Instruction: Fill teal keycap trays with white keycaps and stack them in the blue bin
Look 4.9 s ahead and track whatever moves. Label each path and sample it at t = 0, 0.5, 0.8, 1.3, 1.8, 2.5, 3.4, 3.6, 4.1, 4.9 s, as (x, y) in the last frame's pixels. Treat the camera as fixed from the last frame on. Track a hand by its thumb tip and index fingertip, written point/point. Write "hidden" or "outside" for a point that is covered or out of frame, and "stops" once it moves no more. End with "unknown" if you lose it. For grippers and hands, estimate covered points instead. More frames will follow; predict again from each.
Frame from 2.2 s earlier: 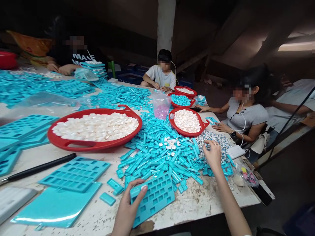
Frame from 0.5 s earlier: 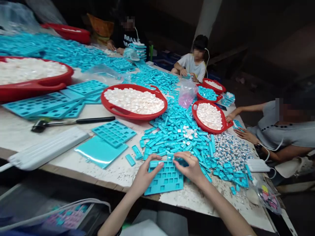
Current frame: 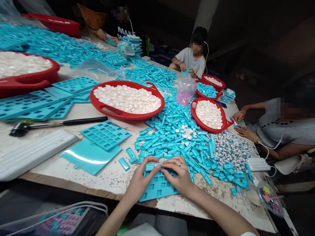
teal keycap tray: (159, 182) (158, 183) (158, 183) (159, 182) (164, 181) (164, 182) (164, 187) (163, 189) stops
white keycap: hidden hidden hidden hidden hidden hidden (172, 166) (165, 174) hidden hidden
left hand: (159, 164)/(158, 163) (159, 165)/(157, 163) (160, 165)/(158, 163) (160, 165)/(159, 163) (160, 165)/(159, 164) (162, 168)/(161, 165) (164, 174)/(168, 169) (161, 170)/(168, 168) (166, 175)/(170, 172) (169, 175)/(171, 171)
right hand: (162, 170)/(160, 167) (164, 170)/(159, 166) (163, 170)/(160, 166) (164, 169)/(161, 166) (186, 147)/(184, 144) (181, 152)/(178, 151) (172, 169)/(169, 163) (165, 176)/(162, 171) (162, 178)/(160, 176) (166, 178)/(160, 175)

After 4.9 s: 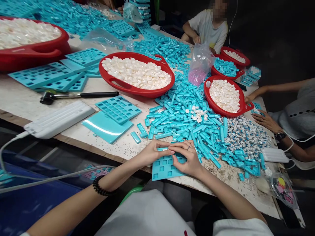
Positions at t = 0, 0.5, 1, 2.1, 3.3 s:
teal keycap tray: (168, 165) (171, 161) (171, 158) (176, 162) (171, 173)
white keycap: hidden hidden hidden (170, 151) (170, 159)
left hand: (176, 152)/(178, 149) (174, 150)/(175, 148) (171, 147)/(171, 145) (175, 153)/(176, 147) outside
right hand: (173, 154)/(167, 150) (218, 129)/(217, 129) (235, 128)/(236, 125) (237, 126)/(239, 121) (179, 159)/(183, 151)

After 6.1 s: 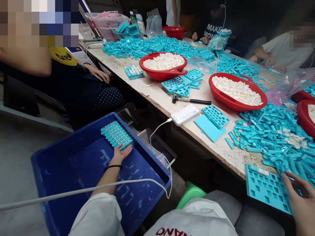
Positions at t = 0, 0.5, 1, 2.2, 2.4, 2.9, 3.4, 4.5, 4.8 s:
teal keycap tray: (268, 188) (267, 187) (266, 183) (267, 181) (266, 180) stops
white keycap: (266, 173) (265, 173) (264, 169) (264, 164) stops
white keycap: hidden hidden hidden hidden hidden hidden (299, 144) (275, 166) (271, 165)
left hand: (123, 142)/(127, 143) (134, 141)/(132, 141) (247, 203)/(253, 204) (266, 167)/(266, 164) (266, 167)/(266, 164) (266, 166)/(266, 165) (267, 165)/(267, 164) (266, 167)/(268, 163) (264, 168)/(268, 163)
right hand: (283, 174)/(288, 170) (282, 174)/(284, 171) (275, 172)/(271, 168) (271, 169)/(264, 164) (271, 168)/(265, 164) (290, 157)/(285, 150) (300, 147)/(295, 145) (277, 169)/(273, 164) (273, 168)/(268, 163)

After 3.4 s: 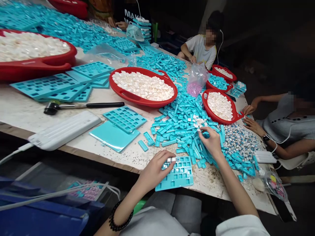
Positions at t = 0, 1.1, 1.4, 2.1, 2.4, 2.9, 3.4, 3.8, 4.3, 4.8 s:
white keycap: (199, 130) (180, 158) (178, 159) hidden hidden hidden (179, 161) (180, 161) (181, 162) (179, 160)
left hand: (173, 161)/(176, 158) (174, 162)/(177, 157) (174, 164)/(177, 157) (173, 170)/(184, 160) (172, 171)/(183, 163) (172, 169)/(180, 162) (176, 163)/(179, 158) (172, 160)/(172, 152) (173, 161)/(171, 154) (173, 161)/(170, 159)
right hand: (199, 132)/(197, 132) (181, 161)/(179, 157) (179, 161)/(176, 158) (178, 161)/(175, 159) (178, 162)/(175, 160) (177, 161)/(175, 158) (181, 163)/(177, 156) (182, 162)/(179, 156) (187, 163)/(183, 157) (229, 140)/(226, 138)

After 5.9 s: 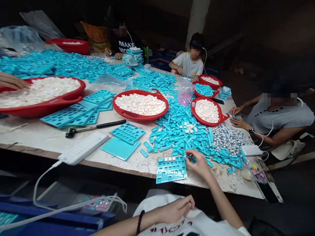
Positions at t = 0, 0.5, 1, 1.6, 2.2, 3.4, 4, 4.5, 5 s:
teal keycap tray: (171, 169) (171, 168) (171, 169) (169, 166) (171, 166) (164, 170) (162, 173) stops
white keycap: (170, 159) (170, 159) (169, 158) (167, 158) hidden hidden (159, 162) (159, 162) hidden
white keycap: (174, 159) (174, 158) (171, 158) (171, 157) hidden (165, 158) (164, 161) stops
white keycap: hidden hidden hidden hidden hidden (178, 150) (168, 158) stops
left hand: (192, 202)/(194, 210) (187, 216)/(194, 216) (170, 162)/(171, 167) (180, 127)/(183, 126) (181, 142)/(181, 141) (167, 160)/(169, 156) (164, 163)/(167, 157) (166, 163)/(167, 157) (168, 162)/(170, 158)
right hand: (188, 157)/(184, 153) (178, 159)/(174, 159) (176, 160)/(170, 158) (174, 160)/(171, 156) (181, 155)/(177, 153) (179, 152)/(178, 150) (170, 160)/(169, 157) stops

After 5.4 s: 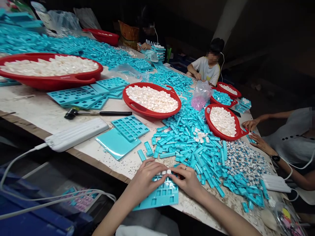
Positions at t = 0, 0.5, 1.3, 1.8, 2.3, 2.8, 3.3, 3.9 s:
teal keycap tray: (158, 191) (158, 191) (158, 192) (158, 192) (158, 190) (160, 189) (161, 192) (165, 191)
white keycap: hidden hidden hidden hidden hidden (160, 173) (159, 176) (157, 181)
white keycap: (164, 172) (163, 172) hidden hidden (164, 171) (165, 172) (164, 175) (163, 180)
white keycap: (169, 172) (168, 172) (168, 172) (169, 173) (168, 171) (170, 172) (170, 174) (169, 178)
left hand: (168, 175)/(169, 171) (167, 174)/(169, 170) (167, 173)/(170, 170) (169, 173)/(171, 171) (166, 174)/(167, 169) (169, 175)/(169, 169) (176, 175)/(171, 178) (171, 184)/(174, 171)
right hand: (170, 176)/(167, 170) (170, 175)/(167, 167) (170, 176)/(167, 169) (170, 176)/(166, 172) (170, 175)/(167, 170) (173, 175)/(169, 169) (172, 178)/(169, 173) (172, 188)/(169, 169)

